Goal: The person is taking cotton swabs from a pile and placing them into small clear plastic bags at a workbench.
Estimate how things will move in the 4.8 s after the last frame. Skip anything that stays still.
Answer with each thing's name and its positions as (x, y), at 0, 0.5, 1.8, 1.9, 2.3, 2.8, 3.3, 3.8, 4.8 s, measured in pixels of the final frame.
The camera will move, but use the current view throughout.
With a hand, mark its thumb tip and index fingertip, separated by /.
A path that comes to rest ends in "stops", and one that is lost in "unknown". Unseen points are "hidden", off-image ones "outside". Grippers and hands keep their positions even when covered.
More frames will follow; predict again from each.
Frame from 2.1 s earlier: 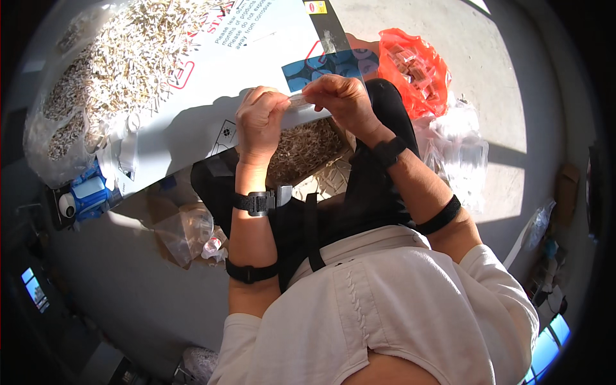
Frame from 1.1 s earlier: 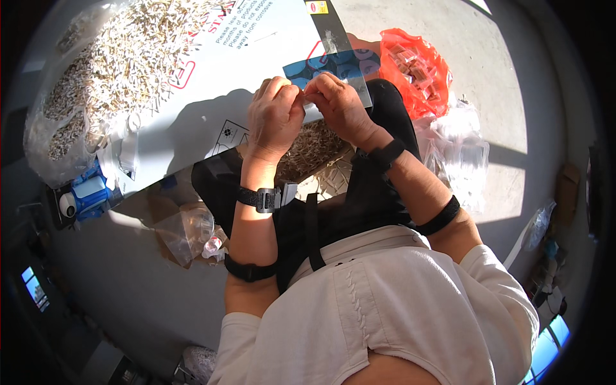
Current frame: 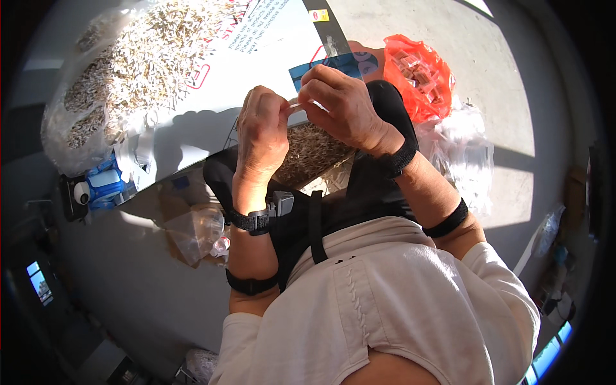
small clear plastic bag of cotton swabs: (295, 105) (308, 117) (312, 108) (311, 103) (308, 100) (310, 97) (312, 98) (290, 100) (315, 140)
left hand: (286, 107)/(281, 108) (300, 123)/(283, 121) (303, 109)/(295, 104) (301, 103)/(295, 101) (301, 100)/(298, 98) (295, 97)/(297, 96) (287, 100)/(283, 101) (292, 104)/(290, 94) (344, 144)/(329, 117)
right hand: (309, 103)/(312, 96) (309, 130)/(296, 100) (310, 120)/(300, 103) (308, 114)/(301, 102) (315, 96)/(310, 92) (320, 91)/(323, 89) (324, 90)/(328, 89) (316, 116)/(314, 97) (314, 140)/(304, 116)

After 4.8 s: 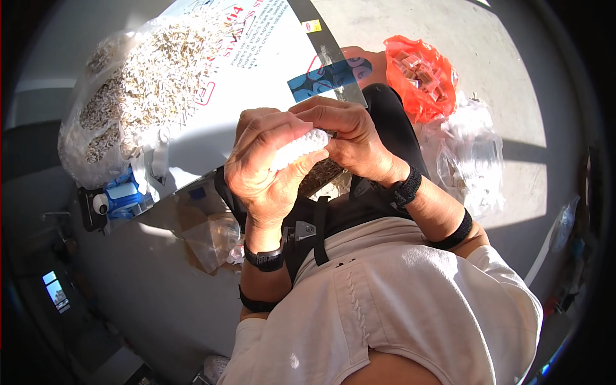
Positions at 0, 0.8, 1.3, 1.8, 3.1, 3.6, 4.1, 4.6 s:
small clear plastic bag of cotton swabs: (301, 147) (300, 143) (296, 136) (298, 116) (315, 135) (317, 132) (307, 128) (312, 137)
left hand: (328, 148)/(309, 125) (327, 154)/(302, 119) (308, 152)/(286, 123) (292, 128)/(272, 111) (322, 142)/(305, 120) (323, 137)/(310, 119) (316, 138)/(298, 116) (309, 139)/(301, 124)
right hand: (302, 147)/(291, 126) (302, 142)/(293, 123) (303, 139)/(292, 122) (309, 129)/(302, 99) (319, 141)/(316, 119) (319, 139)/(317, 118) (322, 138)/(320, 113) (323, 150)/(320, 121)

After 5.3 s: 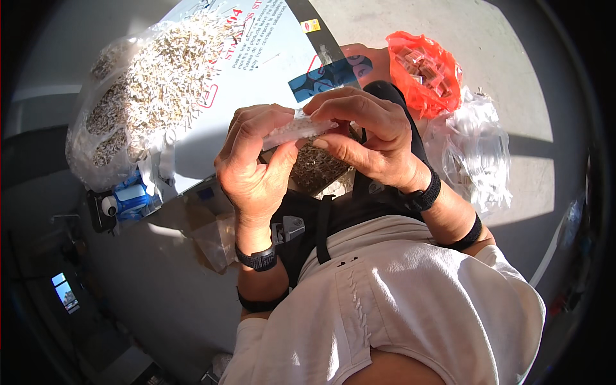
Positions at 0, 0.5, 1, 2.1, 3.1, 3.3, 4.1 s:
small clear plastic bag of cotton swabs: (299, 130) (300, 111) (308, 114) (315, 108) stops
left hand: (302, 137)/(287, 117) (298, 131)/(281, 127) (291, 113)/(286, 116) (310, 109)/(307, 108) (309, 111)/(307, 109) (303, 110)/(301, 107) (301, 102)/(305, 111)
right hand: (320, 144)/(319, 117) (325, 132)/(324, 124) (318, 112)/(321, 104) (317, 105)/(319, 104) (323, 112)/(320, 103) stops

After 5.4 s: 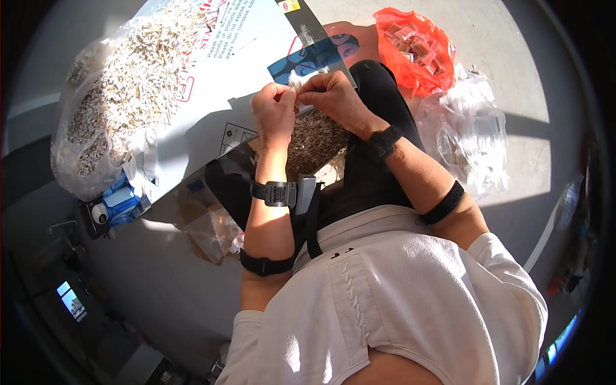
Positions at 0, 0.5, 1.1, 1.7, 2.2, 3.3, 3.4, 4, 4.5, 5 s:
small clear plastic bag of cotton swabs: (296, 89) (298, 86) (298, 88) (296, 90) (306, 87) (311, 84) (304, 86) (297, 93) stops
left hand: (295, 85)/(293, 94) (294, 84)/(293, 94) (289, 84)/(288, 94) (285, 85)/(285, 94) (183, 135)/(187, 137) (204, 111)/(205, 116) (268, 94)/(266, 103) (289, 91)/(288, 98) (299, 86)/(297, 94) (290, 89)/(290, 96)
right hand: (299, 97)/(297, 100) (298, 96)/(297, 98) (295, 96)/(294, 97) (292, 97)/(294, 99) (309, 93)/(316, 97) (309, 95)/(315, 100) (304, 97)/(310, 102) (299, 98)/(301, 99) (294, 82)/(304, 88) (306, 81)/(310, 92)

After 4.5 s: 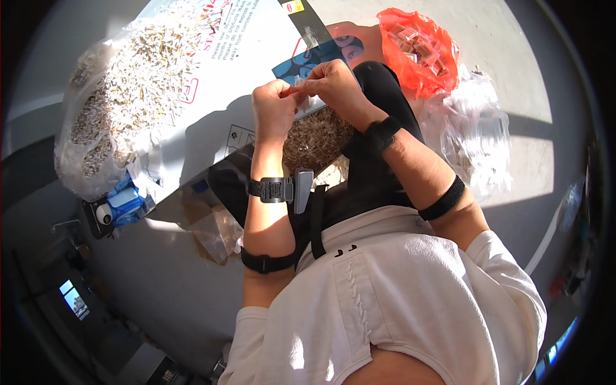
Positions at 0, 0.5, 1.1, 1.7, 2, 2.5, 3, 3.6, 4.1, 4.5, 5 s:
left hand: (303, 88)/(301, 96) (293, 91)/(293, 99) (290, 96)/(291, 97) (295, 99)/(293, 98) (298, 100)/(295, 97) (302, 98)/(300, 97) (303, 96)/(301, 96) (306, 96)/(303, 94) (297, 97)/(299, 93) stops
right hand: (298, 84)/(308, 90) (309, 84)/(314, 95) (311, 96)/(315, 101) (315, 95)/(319, 102) (312, 98)/(317, 98) (308, 104)/(313, 92) (314, 100)/(316, 90) (314, 98)/(318, 91) (315, 100)/(310, 97) stops

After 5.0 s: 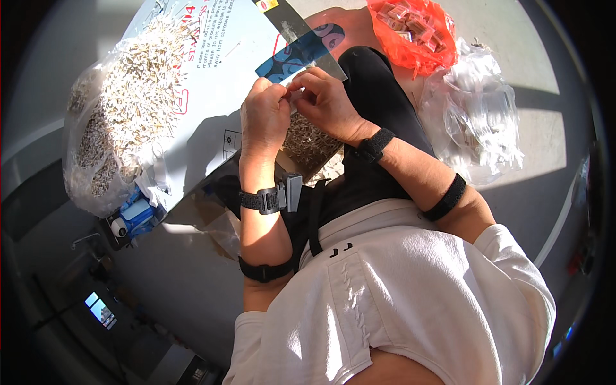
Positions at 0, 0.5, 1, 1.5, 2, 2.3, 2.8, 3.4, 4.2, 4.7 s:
cotton swab: hidden hidden hidden hidden (280, 99) (280, 97) (274, 93) (198, 110) hidden hidden
cotton swab: (231, 50) (231, 50) (231, 50) (231, 50) (231, 50) (231, 50) (231, 50) (231, 50) (235, 51) (203, 80)
left hand: (282, 98)/(285, 95) (285, 94)/(283, 96) (284, 96)/(277, 99) (273, 100)/(273, 97) (279, 101)/(278, 96) (278, 97)/(277, 95) (261, 93)/(260, 93) (197, 108)/(199, 106) (226, 65)/(224, 58) (235, 97)/(235, 93)

